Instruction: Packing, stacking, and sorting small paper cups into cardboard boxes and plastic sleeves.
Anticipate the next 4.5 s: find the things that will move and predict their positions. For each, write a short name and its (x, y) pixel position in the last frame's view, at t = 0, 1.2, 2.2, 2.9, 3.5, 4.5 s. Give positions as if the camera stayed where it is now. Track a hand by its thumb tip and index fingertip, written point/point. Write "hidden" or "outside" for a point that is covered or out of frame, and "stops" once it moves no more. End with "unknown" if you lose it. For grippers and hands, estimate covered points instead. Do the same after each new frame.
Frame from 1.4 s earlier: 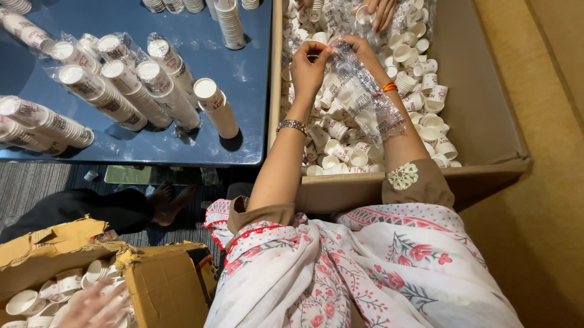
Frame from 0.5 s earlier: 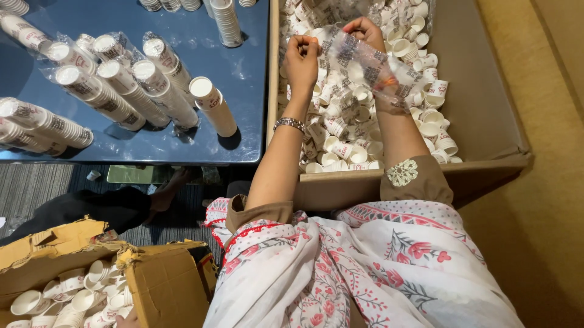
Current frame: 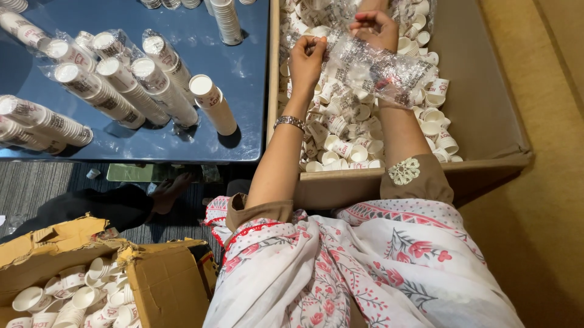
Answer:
clear printed plastic sleeve: (379, 71) (289, 51) (229, 80) (270, 79) (376, 127) (354, 112)
tall stack of paper cups: (214, 105) (214, 105) (223, 87) (263, 85) (375, 128) (353, 112)
left hand: (325, 38)/(324, 47) (251, 39)/(254, 31) (210, 121)/(200, 116) (220, 60)/(231, 57) (359, 70)/(357, 69) (343, 48)/(341, 48)
right hand: (353, 26)/(357, 16) (283, 33)/(270, 27) (238, 106)/(239, 100) (237, 59)/(233, 56) (362, 47)/(358, 40) (341, 78)/(343, 61)

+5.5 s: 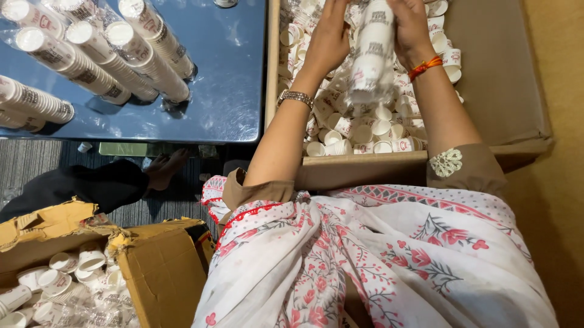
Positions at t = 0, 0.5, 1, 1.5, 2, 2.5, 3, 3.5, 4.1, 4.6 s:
clear printed plastic sleeve: (373, 50) (371, 36) (161, 94) (152, 85) stops
tall stack of paper cups: (373, 50) (371, 36) (161, 94) (152, 85) stops
stack of white paper cups: hidden hidden hidden hidden hidden (344, 67) (329, 55) (333, 53) (330, 46) (347, 41)
left hand: (352, 27)/outside (355, 56)/(350, 14) (199, 103)/(149, 97) (191, 94)/(111, 89) (363, 36)/outside (338, 79)/(351, 38) (344, 62)/(327, 34) (348, 62)/(330, 36) (340, 58)/(325, 30) (334, 64)/(333, 6)
right hand: outside/(381, 6) (372, 13)/(359, 18) (335, 65)/(339, 64) (324, 103)/(323, 84) (326, 133)/(312, 107) (340, 74)/(333, 67) (339, 92)/(339, 74) (311, 130)/(302, 104) (328, 106)/(319, 94) (360, 24)/(359, 19)

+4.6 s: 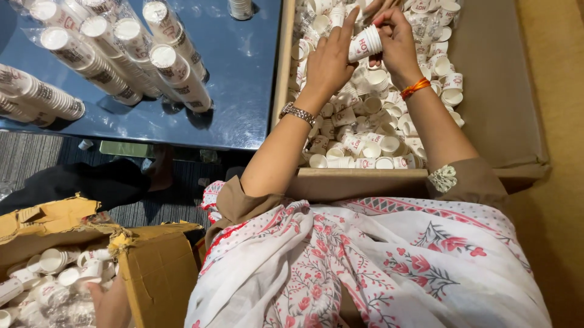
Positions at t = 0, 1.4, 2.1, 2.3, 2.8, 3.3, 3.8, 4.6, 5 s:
stack of white paper cups: (364, 44) (347, 41) (345, 43) (346, 43) (349, 39) (347, 31) (351, 32) stops
left hand: (350, 66)/(354, 9) (357, 55)/(350, 18) (354, 57)/(346, 21) (353, 59)/(345, 22) (354, 54)/(344, 16) (357, 41)/(337, 8) (359, 45)/(341, 14) stops
right hand: (378, 27)/(377, 23) (328, 141)/(310, 122) (347, 125)/(348, 123) (357, 70)/(357, 69) (371, 37)/(369, 45) (340, 110)/(334, 102) (347, 108)/(340, 89) (349, 103)/(338, 86) (349, 116)/(338, 89)

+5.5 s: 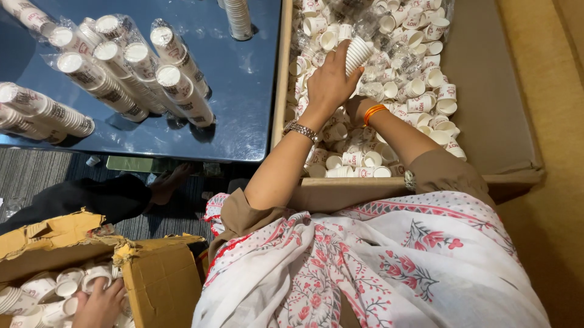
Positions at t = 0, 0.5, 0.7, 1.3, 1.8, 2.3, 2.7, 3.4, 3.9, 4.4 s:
stack of white paper cups: (355, 56) (353, 50) (349, 50) (349, 52) (345, 53) (341, 61) (359, 56) (363, 74) (377, 80) (358, 56)
short stack of paper cups: hidden hidden hidden hidden hidden (361, 92) (390, 46) (385, 71) hidden hidden
left hand: (361, 69)/(346, 38) (360, 65)/(345, 26) (357, 62)/(342, 25) (353, 65)/(350, 30) (349, 70)/(349, 35) (340, 76)/(347, 46) (349, 79)/(351, 30) (366, 90)/(362, 46) (371, 100)/(369, 63) (370, 66)/(351, 28)
right hand: (353, 122)/(348, 111) (360, 137)/(354, 130) (359, 140)/(354, 132) (366, 129)/(359, 116) (360, 137)/(354, 120) (367, 101)/(365, 94) (390, 56)/(378, 47) (376, 53)/(401, 69) (380, 44)/(377, 59) (368, 80)/(370, 74)

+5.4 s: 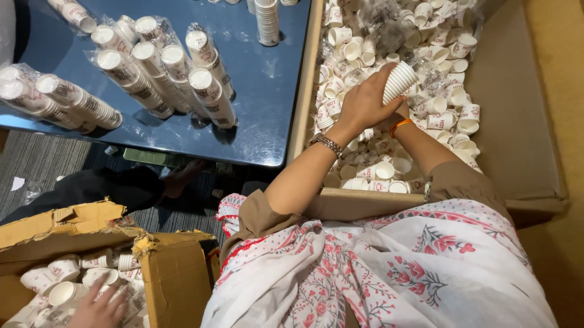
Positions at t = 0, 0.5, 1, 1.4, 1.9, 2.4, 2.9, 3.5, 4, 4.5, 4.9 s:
stack of white paper cups: (395, 84) (391, 78) (399, 82) (406, 73) (403, 80) (402, 80) (404, 83) (408, 85) (401, 86) (403, 90) (401, 78)
short stack of paper cups: hidden (407, 33) (438, 51) hidden hidden hidden hidden hidden hidden hidden hidden
left hand: (403, 98)/(393, 61) (398, 91)/(387, 55) (402, 97)/(398, 53) (403, 102)/(403, 50) (401, 105)/(403, 50) (399, 106)/(403, 53) (401, 110)/(409, 56) (402, 114)/(411, 60) (403, 110)/(400, 60) (402, 115)/(403, 67) (407, 103)/(403, 49)
right hand: (364, 109)/(366, 89) (407, 55)/(414, 35) (455, 47)/(451, 47) (428, 50)/(418, 37) (417, 52)/(408, 43) (415, 52)/(409, 42) (417, 50)/(410, 41) (419, 51)/(412, 47) (410, 57)/(399, 56) (422, 49)/(413, 45) (421, 49)/(403, 46)

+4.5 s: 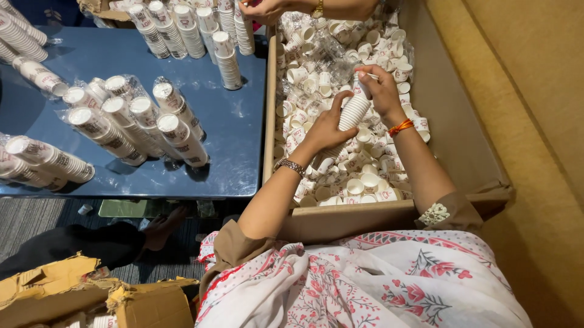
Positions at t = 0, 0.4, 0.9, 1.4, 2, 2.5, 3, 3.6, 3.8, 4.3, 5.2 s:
stack of white paper cups: (353, 109) (349, 99) (351, 101) (348, 102) (348, 105) (338, 128) (334, 98) (312, 79) (250, 90) (224, 131) (212, 138)
white paper cup: hidden hidden hidden hidden hidden hidden hidden hidden hidden (223, 110) (260, 99)
left hand: (356, 130)/(350, 91) (358, 119)/(345, 76) (358, 121)/(346, 79) (355, 122)/(342, 76) (357, 124)/(342, 82) (341, 96)/(350, 105) (341, 117)/(344, 110) (327, 104)/(309, 83) (271, 106)/(246, 85) (241, 150)/(215, 140) (274, 110)/(249, 85)
right hand: (361, 75)/(355, 73) (359, 74)/(346, 74) (359, 74)/(346, 74) (360, 73)/(342, 77) (359, 78)/(351, 87) (346, 100)/(339, 103) (351, 104)/(343, 113) (338, 107)/(334, 112) (334, 130)/(335, 133) (332, 141)/(332, 138) (334, 138)/(334, 133)

